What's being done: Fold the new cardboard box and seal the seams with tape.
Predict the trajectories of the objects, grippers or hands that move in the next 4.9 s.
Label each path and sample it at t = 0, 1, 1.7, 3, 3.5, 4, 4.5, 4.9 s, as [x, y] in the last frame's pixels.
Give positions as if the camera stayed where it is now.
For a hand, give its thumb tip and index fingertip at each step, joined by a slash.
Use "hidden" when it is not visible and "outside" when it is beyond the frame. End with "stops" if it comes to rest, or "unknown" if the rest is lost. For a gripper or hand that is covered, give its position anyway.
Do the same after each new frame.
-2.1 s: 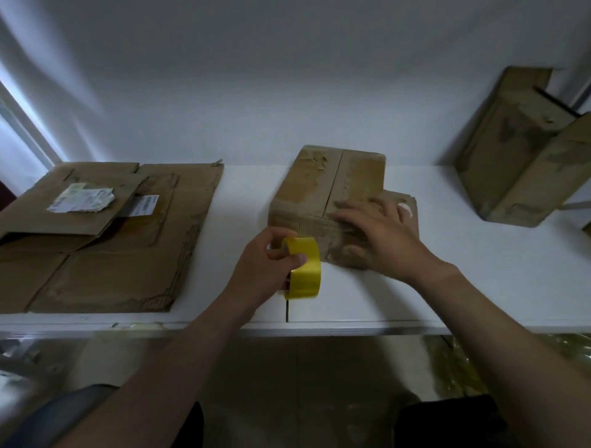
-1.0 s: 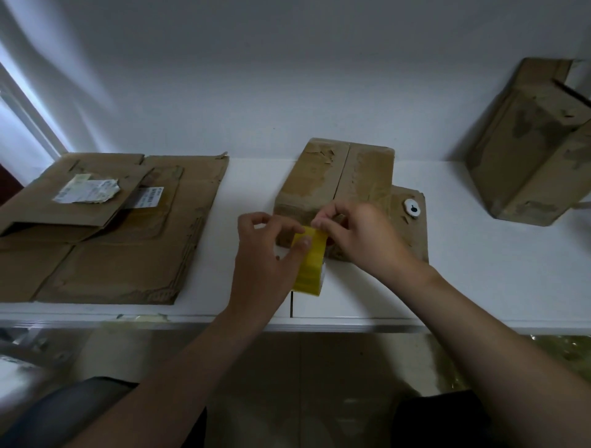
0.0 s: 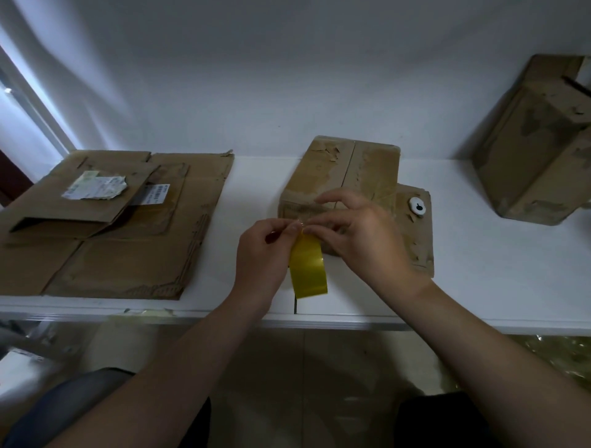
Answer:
yellow tape roll: [307, 264] [305, 256] [233, 238] [226, 242] stops
worn, stained cardboard box: [343, 192] [343, 192] [342, 198] [346, 201] [348, 217] [341, 213] [351, 150] [356, 164]
small white box cutter: [417, 206] [417, 206] [417, 206] [448, 215] [460, 234] [472, 252] stops
left hand: [294, 218]/[294, 217] [305, 233]/[304, 214] [244, 252]/[241, 237] [363, 213]/[348, 202] [352, 217]/[347, 212] [330, 197]/[301, 169] [319, 151]/[292, 107] [287, 105]/[310, 104]
right hand: [307, 225]/[306, 222] [309, 215]/[322, 222] [347, 216]/[345, 202] [447, 226]/[453, 233] [458, 244]/[467, 250] [377, 196]/[395, 173] [415, 129]/[435, 102] [484, 88]/[443, 107]

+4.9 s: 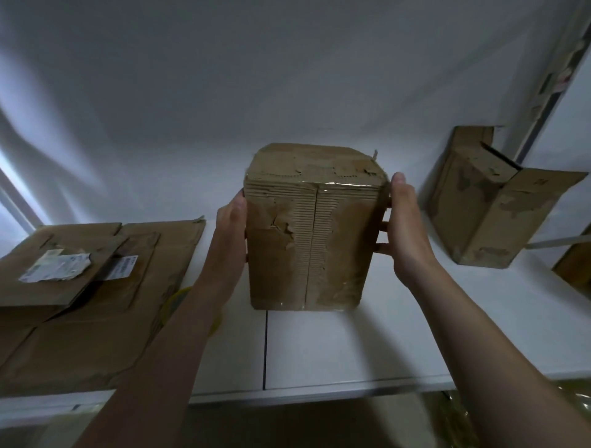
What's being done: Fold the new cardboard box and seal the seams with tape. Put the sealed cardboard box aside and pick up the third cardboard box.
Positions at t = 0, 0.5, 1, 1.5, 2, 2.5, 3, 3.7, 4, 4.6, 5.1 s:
yellow tape roll: [188, 312] [188, 312] [188, 312] [188, 312] [188, 312] [188, 312] [188, 312] [204, 287] [227, 277] [225, 288] [225, 288]
worn, stained cardboard box: [314, 229] [309, 210] [324, 241] [343, 250] [428, 232] [446, 227] [424, 231] stops
small cardboard box with a torn white label: [57, 272] [57, 272] [57, 272] [57, 272] [57, 272] [57, 272] [57, 272] [57, 272] [58, 276] [56, 270] [207, 191]
left hand: [239, 191]/[260, 188] [261, 222]/[233, 184] [275, 267]/[276, 216] [315, 288]/[310, 235] [408, 270]/[405, 220] [401, 268]/[404, 226] [232, 295]/[234, 258] [89, 307]/[76, 273] [93, 306]/[72, 270] [61, 258]/[66, 253] [180, 241]/[195, 229]
right hand: [400, 172]/[376, 183] [366, 218]/[392, 172] [364, 252]/[376, 184] [377, 273]/[378, 220] [449, 258]/[464, 212] [438, 271]/[455, 233] [288, 299]/[295, 255] [186, 309]/[198, 267] [204, 301]/[208, 264] [188, 275]/[194, 247] [216, 246]/[210, 225]

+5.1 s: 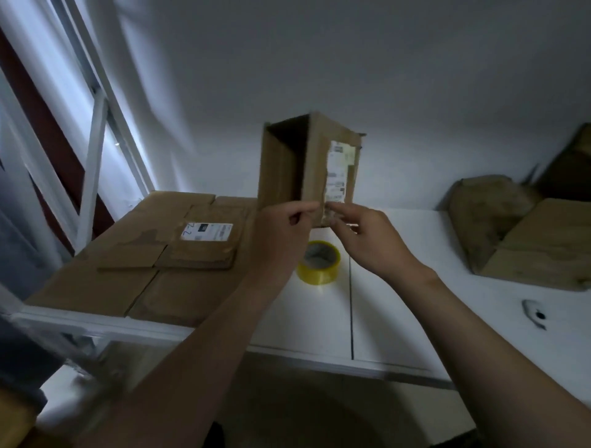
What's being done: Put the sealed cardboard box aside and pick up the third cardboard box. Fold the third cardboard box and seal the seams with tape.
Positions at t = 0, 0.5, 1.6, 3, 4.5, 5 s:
yellow tape roll: [318, 262] [318, 262] [318, 262] [318, 262] [321, 267] [300, 230]
small cardboard box with a torn white label: [309, 171] [410, 189] [402, 233] [398, 231] [396, 254] [377, 266]
left hand: [304, 210]/[316, 201] [417, 228]/[403, 225] [393, 243]/[374, 205] [389, 244]/[381, 207] [324, 270]/[328, 259] [310, 232]/[302, 240]
right hand: [333, 219]/[326, 200] [433, 199]/[445, 193] [463, 228]/[465, 194] [402, 235]/[416, 198] [418, 260]/[406, 223] [402, 268]/[385, 240]

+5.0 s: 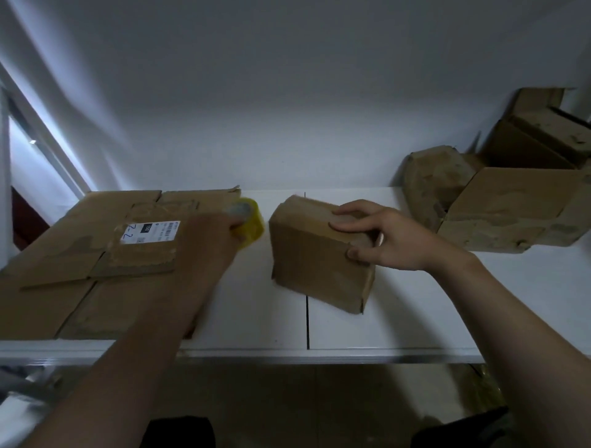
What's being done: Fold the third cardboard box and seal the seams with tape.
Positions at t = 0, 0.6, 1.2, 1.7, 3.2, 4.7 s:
yellow tape roll: [242, 223] [246, 189] [312, 225] [312, 233] [306, 232] [316, 226]
small cardboard box with a torn white label: [323, 252] [291, 262] [308, 282] [305, 286] stops
left hand: [251, 224]/[244, 233] [250, 211]/[249, 190] [304, 234]/[306, 218] [302, 243]/[306, 217] [282, 224]/[277, 228] [277, 233]/[258, 220]
right hand: [348, 252]/[330, 225] [322, 265]/[303, 244] [336, 271]/[324, 255] [328, 254]/[326, 228] [317, 216]/[330, 216] [340, 229]/[325, 196]

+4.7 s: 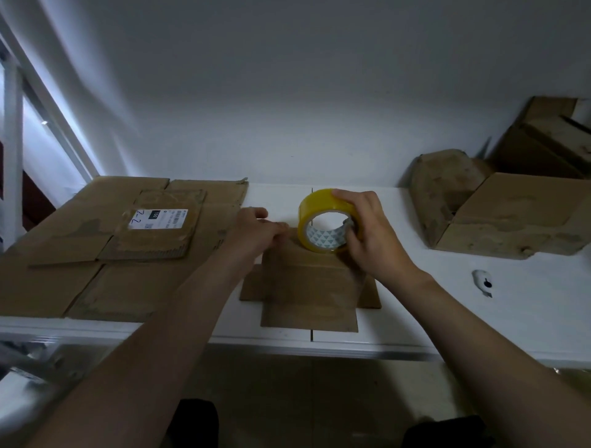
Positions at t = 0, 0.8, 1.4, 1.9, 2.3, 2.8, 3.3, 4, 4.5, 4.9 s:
yellow tape roll: [328, 221] [306, 223] [311, 228] [309, 228] [310, 229] [310, 226] [333, 228] [320, 224] [355, 230] [348, 231]
left hand: [288, 226]/[268, 212] [240, 243]/[221, 235] [249, 265]/[241, 260] [262, 272]/[249, 278] [258, 241]/[272, 262] [302, 272]/[276, 227] [313, 282]/[279, 229] [306, 267]/[284, 219] [308, 273]/[280, 221] [344, 286]/[315, 221]
right hand: [351, 225]/[338, 191] [330, 220]/[313, 184] [334, 221]/[300, 195] [333, 223]/[301, 196] [337, 224]/[302, 195] [336, 227]/[311, 193] [357, 226]/[330, 195] [334, 235]/[336, 194] [364, 230]/[357, 200] [355, 227]/[350, 192]

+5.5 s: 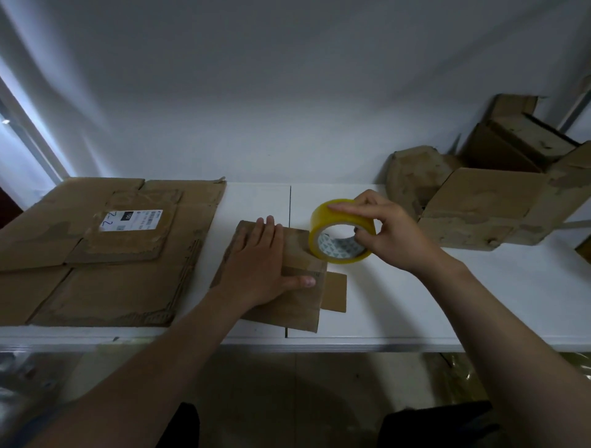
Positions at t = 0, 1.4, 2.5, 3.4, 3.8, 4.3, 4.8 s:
yellow tape roll: [342, 231] [361, 259] [311, 306] [299, 291] [307, 314] [309, 355] [309, 359]
small cardboard box with a torn white label: [275, 274] [279, 271] [281, 243] [282, 235] [302, 248] [307, 271] [304, 269]
left hand: [313, 279]/[280, 221] [334, 271]/[306, 230] [284, 256]/[289, 238] [279, 248]/[280, 233] [290, 261]/[296, 249] [292, 295]/[282, 281] [312, 320]/[295, 316]
right hand: [356, 234]/[331, 206] [369, 263]/[351, 240] [294, 321]/[296, 270] [288, 258]/[281, 225] [297, 276]/[294, 240] [299, 308]/[297, 268] [300, 305]/[297, 267]

